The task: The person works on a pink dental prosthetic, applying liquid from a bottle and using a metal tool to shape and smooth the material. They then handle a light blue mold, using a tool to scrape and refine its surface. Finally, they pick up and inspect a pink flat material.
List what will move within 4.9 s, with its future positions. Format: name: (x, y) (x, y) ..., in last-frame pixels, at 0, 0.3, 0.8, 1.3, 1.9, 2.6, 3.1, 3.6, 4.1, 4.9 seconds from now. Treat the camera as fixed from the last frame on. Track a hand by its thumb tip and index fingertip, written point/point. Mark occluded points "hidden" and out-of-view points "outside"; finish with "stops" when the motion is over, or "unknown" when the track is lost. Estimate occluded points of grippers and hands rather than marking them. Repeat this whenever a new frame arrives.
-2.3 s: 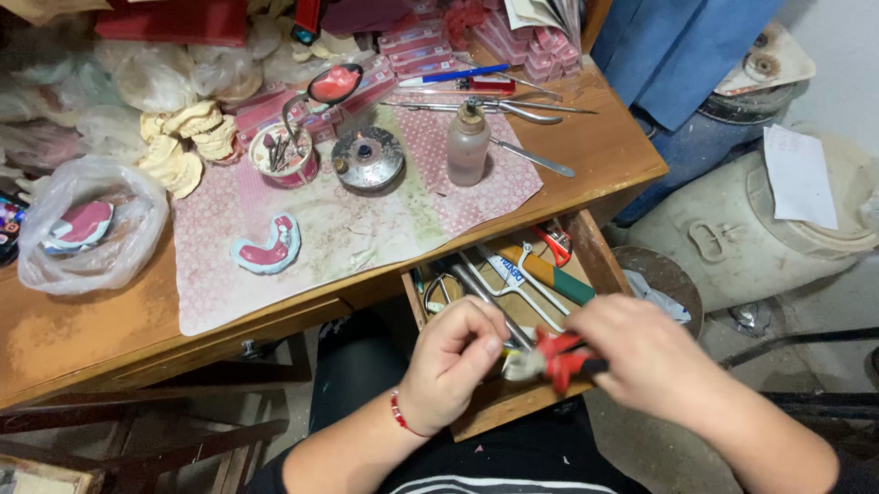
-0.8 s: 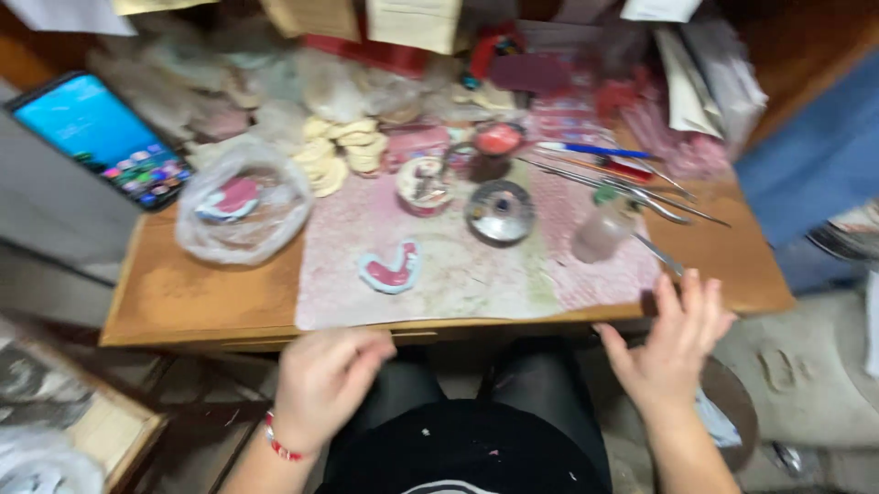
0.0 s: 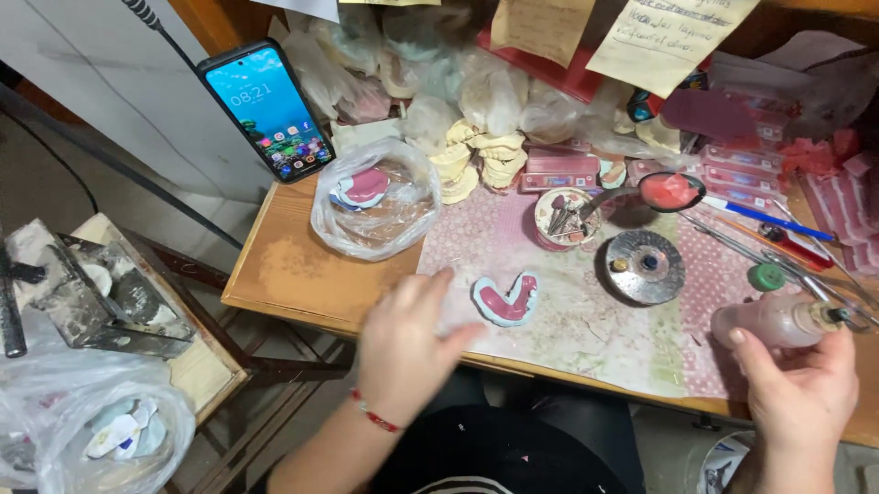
light blue dental mold with pink wax: (505, 307) (505, 307) (529, 308) (529, 307) (534, 312) (534, 317) (502, 322) stops
translucent bottle with nozzle: (776, 322) (749, 354) (586, 362) (565, 361) (575, 362) (658, 356) (777, 336) stops
left hand: (485, 327)/(450, 271) (532, 336)/(481, 275) (515, 320)/(519, 258) (513, 313)/(515, 256) (513, 316)/(519, 260) (522, 335)/(517, 264) (469, 303)/(446, 247) (454, 281)/(460, 257) (450, 319)/(451, 310) (495, 338)/(496, 344)
right hand: (736, 326)/(787, 305) (718, 366)/(772, 350) (565, 398)/(592, 331) (544, 391)/(566, 332) (553, 390)/(576, 332) (632, 383)/(662, 343) (746, 351)/(794, 328) (725, 420)/(763, 425) (696, 412)/(720, 417) (534, 332)/(524, 320)

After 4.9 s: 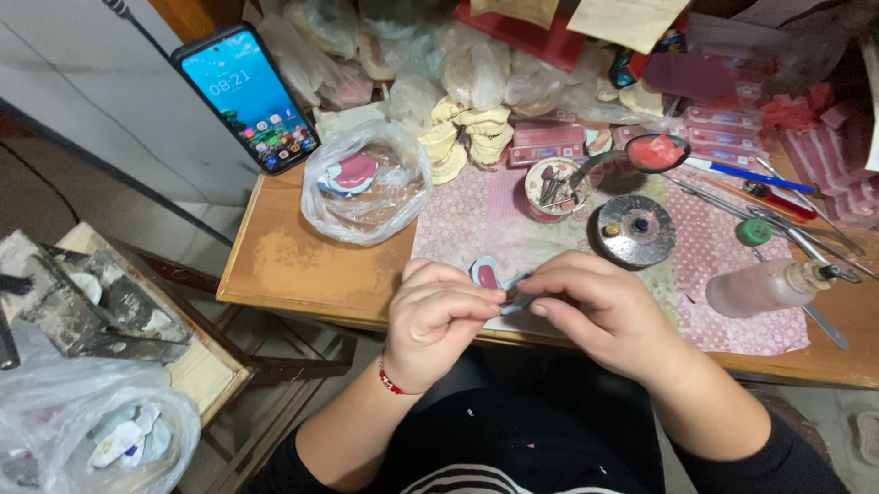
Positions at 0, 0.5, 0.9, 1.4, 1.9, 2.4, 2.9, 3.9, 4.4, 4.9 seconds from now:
light blue dental mold with pink wax: (492, 283) (492, 283) (507, 285) (509, 279) stops
left hand: (496, 308)/(497, 313) (506, 285)/(510, 285) (518, 317)/(509, 241) (518, 312)/(513, 295) (517, 307)/(516, 294) (517, 311)/(517, 292) (517, 310)/(514, 295) (515, 324)/(510, 297) stops
right hand: (534, 298)/(523, 287) (525, 275)/(529, 271) (531, 283)/(540, 282) (531, 287)/(533, 284) (531, 293)/(528, 285) (542, 296)/(529, 287) (539, 304)/(535, 289) (540, 296)/(532, 298) (535, 294)/(526, 291) (542, 296)/(529, 296)

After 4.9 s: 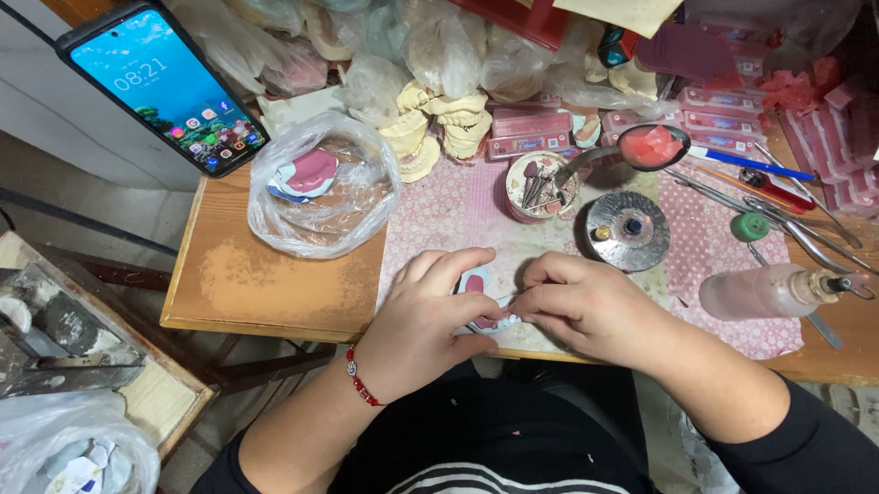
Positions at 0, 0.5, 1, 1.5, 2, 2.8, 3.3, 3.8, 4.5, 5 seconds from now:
light blue dental mold with pink wax: (485, 299) (484, 301) (483, 299) (486, 301) (499, 311) (511, 326) (511, 326) (511, 326) (511, 326) (494, 320)
translucent bottle with nozzle: (762, 292) (762, 292) (762, 292) (762, 292) (762, 292) (762, 292) (762, 292) (762, 292) outside outside
ladle with pink wax: (652, 145) (652, 145) (652, 145) (652, 145) (652, 145) (652, 145) (647, 171) stops
left hand: (493, 347)/(492, 319) (491, 339)/(492, 316) (494, 343)/(492, 317) (494, 346)/(490, 320) (495, 345)/(492, 317) (561, 293)/(544, 199) (561, 235)/(591, 132) (567, 263)/(599, 133) (468, 362)/(435, 267) (495, 346)/(467, 282)
right hand: (526, 313)/(511, 313) (519, 312)/(520, 314) (519, 314)/(520, 316) (518, 317)/(519, 317) (536, 307)/(530, 276) (608, 297)/(610, 273) (605, 282)/(607, 246) (686, 341)/(675, 327) (856, 296)/outside (646, 370)/(654, 335)

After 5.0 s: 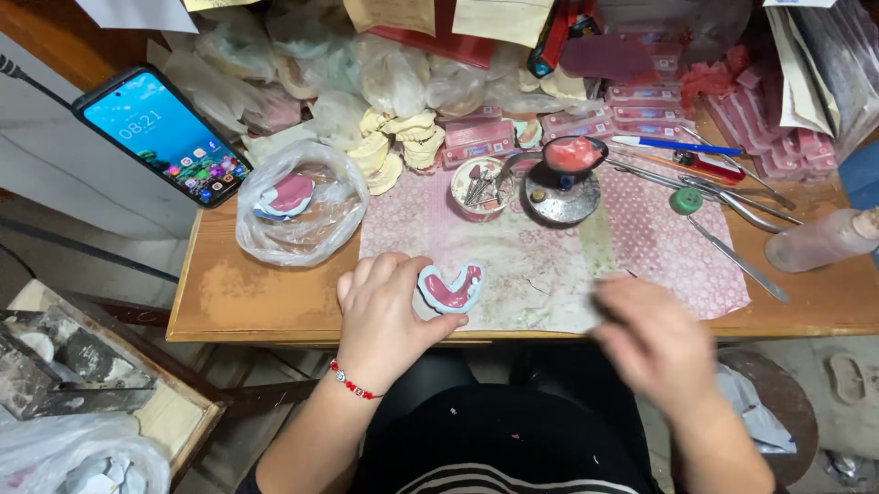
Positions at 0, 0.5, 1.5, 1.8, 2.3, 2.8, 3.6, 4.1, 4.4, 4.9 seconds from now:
light blue dental mold with pink wax: (449, 292) (293, 321) (465, 270) (473, 271) (459, 272) stops
thin metal wax carving tool: hidden hidden hidden hidden hidden hidden hidden hidden (777, 192) (647, 222)
left hand: (462, 323)/(431, 268) (328, 347)/(262, 274) (467, 298)/(437, 232) (483, 305)/(456, 245) (483, 311)/(428, 260) (465, 319)/(423, 252) (458, 297)/(428, 261) (455, 302)/(426, 263) (455, 300)/(429, 267) (445, 314)/(430, 236)
right hand: (595, 328)/(599, 296) (395, 365)/(441, 255) (587, 287)/(605, 299) (603, 295)/(607, 287) (672, 174)/(670, 171) (758, 169)/(740, 155) (744, 198)/(746, 184) (737, 188)/(738, 175) (775, 190)/(775, 157) (611, 201)/(595, 185)

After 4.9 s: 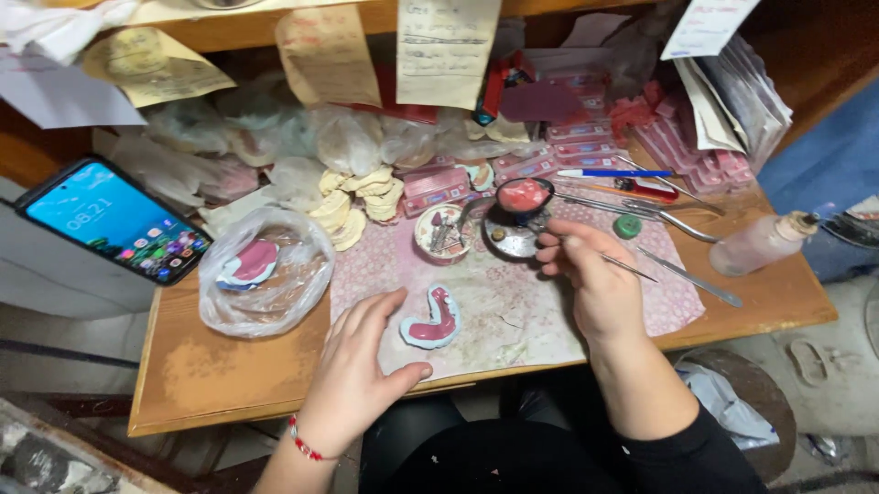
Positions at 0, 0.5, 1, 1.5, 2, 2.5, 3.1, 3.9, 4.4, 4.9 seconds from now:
thin metal wax carving tool: (602, 255) (603, 254) (600, 257) (601, 259) (600, 259) (600, 260) (600, 261) (601, 259) (528, 315) (524, 316)
left hand: (427, 370)/(402, 294) (408, 359)/(434, 270) (412, 354)/(438, 269) (434, 369)/(435, 271) (440, 367)/(434, 277) (433, 360)/(438, 275) stops
right hand: (567, 240)/(550, 226) (588, 245)/(571, 232) (588, 249)/(573, 234) (587, 251)/(572, 236) (587, 251)/(572, 235) (586, 251)/(572, 237) (585, 252)/(573, 236) (586, 252)/(576, 235) (501, 315)/(495, 309) (496, 312)/(490, 312)

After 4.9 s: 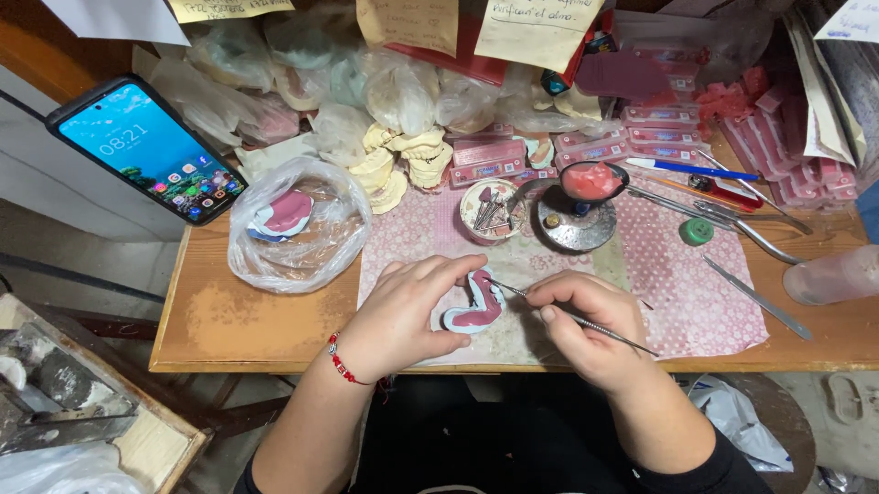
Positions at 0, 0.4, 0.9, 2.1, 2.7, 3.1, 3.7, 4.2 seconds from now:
thin metal wax carving tool: (574, 317) (658, 276) (658, 269) (571, 368) (561, 366) (551, 371) (533, 377) (533, 374)
left hand: (462, 344)/(484, 257) (464, 348)/(481, 259) (471, 342)/(467, 249) (470, 341)/(467, 254) stops
right hand: (543, 307)/(535, 306) (635, 260)/(621, 249) (652, 260)/(634, 236) (554, 359)/(535, 345) (545, 355)/(528, 344) (536, 362)/(518, 352) (521, 369)/(497, 359) (521, 365)/(498, 358)

